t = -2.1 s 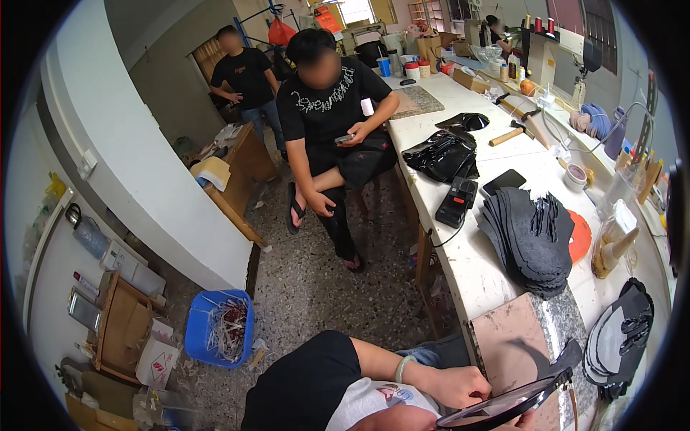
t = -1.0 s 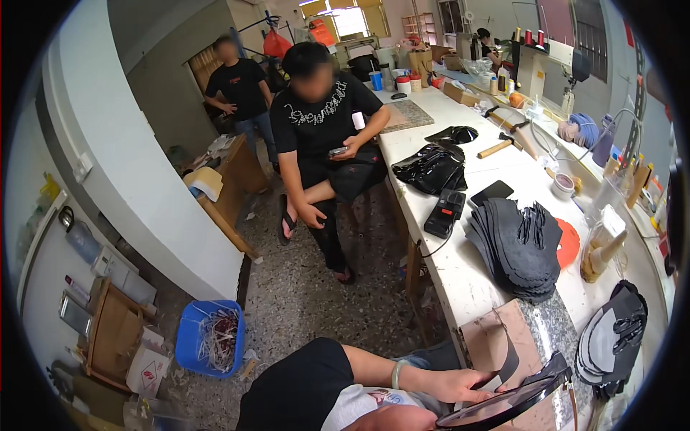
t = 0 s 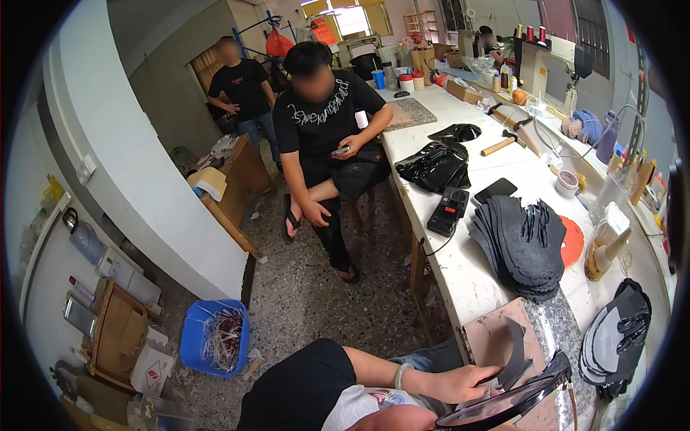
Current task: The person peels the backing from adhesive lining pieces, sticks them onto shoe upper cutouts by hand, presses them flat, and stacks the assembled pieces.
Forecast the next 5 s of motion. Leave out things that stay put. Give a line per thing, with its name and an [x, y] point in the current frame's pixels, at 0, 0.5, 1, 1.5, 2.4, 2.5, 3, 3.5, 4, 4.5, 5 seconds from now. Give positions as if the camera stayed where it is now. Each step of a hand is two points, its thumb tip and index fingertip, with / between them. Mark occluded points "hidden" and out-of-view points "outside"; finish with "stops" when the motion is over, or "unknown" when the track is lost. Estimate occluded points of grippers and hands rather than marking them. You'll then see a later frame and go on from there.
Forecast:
black shoe upper cutout with grey lining: [514, 369] [514, 368] [511, 362] [505, 363] [506, 365] [507, 366] [509, 367] [509, 381] [509, 395] [508, 386] [517, 387]
left hand: [489, 392]/[505, 374] [492, 392]/[505, 377] [497, 377]/[510, 339] [465, 425]/[500, 397] [458, 426]/[494, 406] [458, 426]/[494, 406] [450, 421]/[497, 413] unknown
right hand: [482, 405]/[495, 390] [492, 400]/[505, 391] [508, 404]/[513, 400] [509, 408]/[518, 404] [515, 421]/[522, 419] [517, 423]/[524, 421] outside outside outside unknown

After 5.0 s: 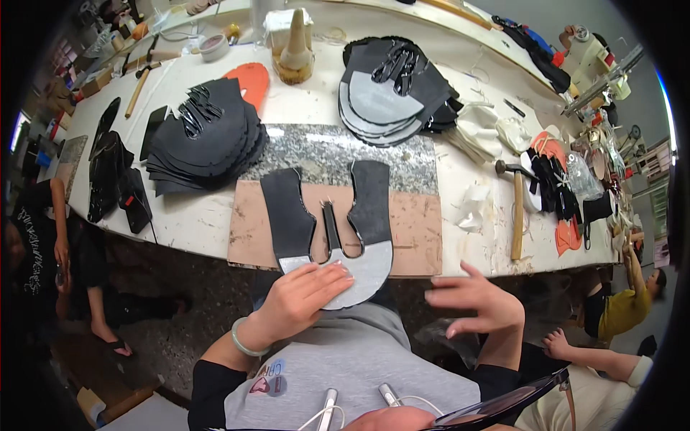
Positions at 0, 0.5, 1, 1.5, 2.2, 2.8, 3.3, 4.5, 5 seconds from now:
black shoe upper cutout with grey lining: [332, 235] [417, 115] [389, 51] [388, 81] stops
black shoe upper cutout: [205, 124] [205, 124] [205, 124] [203, 124] [251, 115] [330, 194] stops
white adhesive lining piece: [474, 209] [474, 209] [474, 209] [478, 208] [481, 207] [394, 234] [344, 238] [340, 218] [338, 230]
left hand: [319, 295]/[349, 280] [253, 254]/[227, 226] [220, 186]/[212, 170] [229, 160]/[229, 143] [259, 162]/[266, 150] [372, 283]/[348, 214] [312, 236]/[291, 204] [291, 232]/[298, 215] [314, 246]/[311, 229]
right hand: [445, 340]/[430, 302] [461, 105]/[457, 84] [416, 69]/[402, 56] [407, 185]/[403, 156] [483, 223]/[492, 213] [403, 217]/[405, 199] [380, 222]/[373, 210] [383, 231]/[379, 224] [359, 242]/[365, 227]

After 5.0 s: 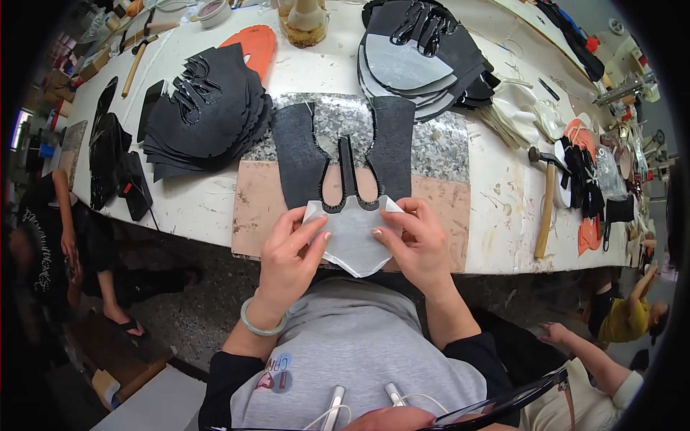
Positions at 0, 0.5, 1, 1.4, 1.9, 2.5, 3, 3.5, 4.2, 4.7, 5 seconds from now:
black shoe upper cutout: [348, 183] [347, 182] [347, 183] [348, 181] [347, 183] [348, 187] [349, 191] [349, 193] [351, 191] [352, 190] [349, 205]
white adhesive lining piece: [355, 236] [354, 235] [353, 236] [354, 234] [355, 234] [352, 226] [341, 233] [353, 238] [358, 227] [358, 224] [358, 234]
left hand: [327, 237]/[324, 218] [326, 234]/[321, 217] [327, 235]/[320, 219] [328, 234]/[322, 213] [320, 241]/[313, 213] [321, 249]/[307, 205] [346, 309]/[352, 260] [329, 275]/[334, 228] [307, 267]/[307, 203] [279, 231]/[266, 184] [312, 276]/[323, 280]
right hand: [377, 233]/[385, 216] [378, 231]/[384, 212] [376, 231]/[384, 213] [377, 229]/[384, 212] [390, 231]/[400, 205] [379, 277]/[353, 264] [370, 251]/[350, 224] [380, 266]/[364, 225] [366, 311]/[345, 273] [370, 281]/[346, 261] [383, 281]/[361, 274]

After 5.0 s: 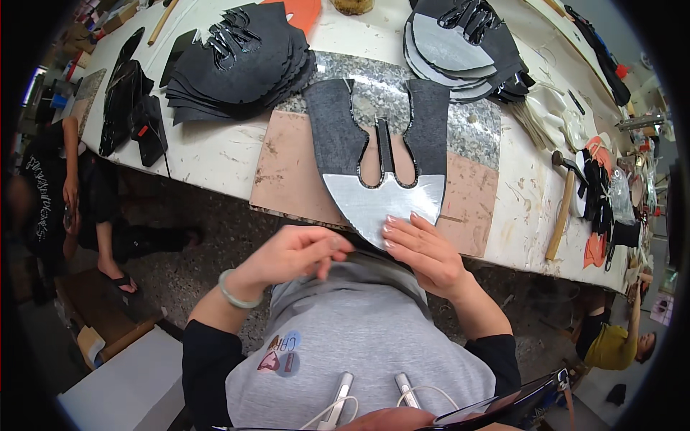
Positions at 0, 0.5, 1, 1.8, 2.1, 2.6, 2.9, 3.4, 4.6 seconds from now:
black shoe upper cutout: [384, 170] [387, 188] [381, 194] [381, 194] [386, 194] [383, 200] [361, 175] [364, 169] [361, 165]
white adhesive lining piece: [384, 205] [386, 220] [385, 221] [391, 216] [390, 217] [371, 246] [361, 213] [363, 216] [349, 200]
clear backing film: hidden hidden hidden hidden [401, 240] [366, 234] [406, 217] [372, 201] [483, 177]
left hand: [334, 240]/[342, 247] [373, 256]/[379, 263] [382, 254]/[386, 246] [392, 253]/[385, 249] [387, 257]/[377, 258] [358, 231]/[355, 197] [331, 200]/[328, 174] [354, 221]/[358, 205] [379, 283]/[392, 217]
right hand: [405, 255]/[386, 243] [400, 265]/[395, 245] [402, 263]/[397, 242] [407, 255]/[416, 251] [410, 242]/[414, 239] [386, 236]/[384, 235] [433, 210]/[428, 211] [382, 215]/[379, 198] [519, 163]/[517, 152]

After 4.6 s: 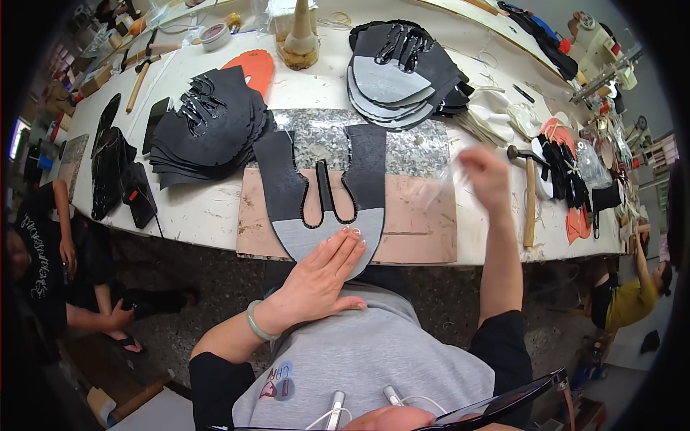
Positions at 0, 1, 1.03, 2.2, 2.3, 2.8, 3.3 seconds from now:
black shoe upper cutout: [326, 205] [350, 261] [361, 256] [397, 54] stops
black shoe upper cutout: [207, 116] [207, 116] [207, 116] [211, 116] [207, 105] [333, 182] [329, 182]
white adhesive lining piece: [323, 239] hidden hidden [390, 68] stops
left hand: [362, 306]/[360, 244] [339, 285]/[325, 251] [336, 274]/[312, 228] [169, 129]/[171, 125] [170, 125]/[170, 118] [344, 262]/[344, 252] [381, 244]/[383, 213]
right hand: [467, 167]/[461, 157] [388, 272]/[358, 233] [392, 253]/[363, 215] [428, 171]/[427, 158] [453, 163]/[454, 153] [493, 123]/[482, 116] [511, 107]/[507, 99]

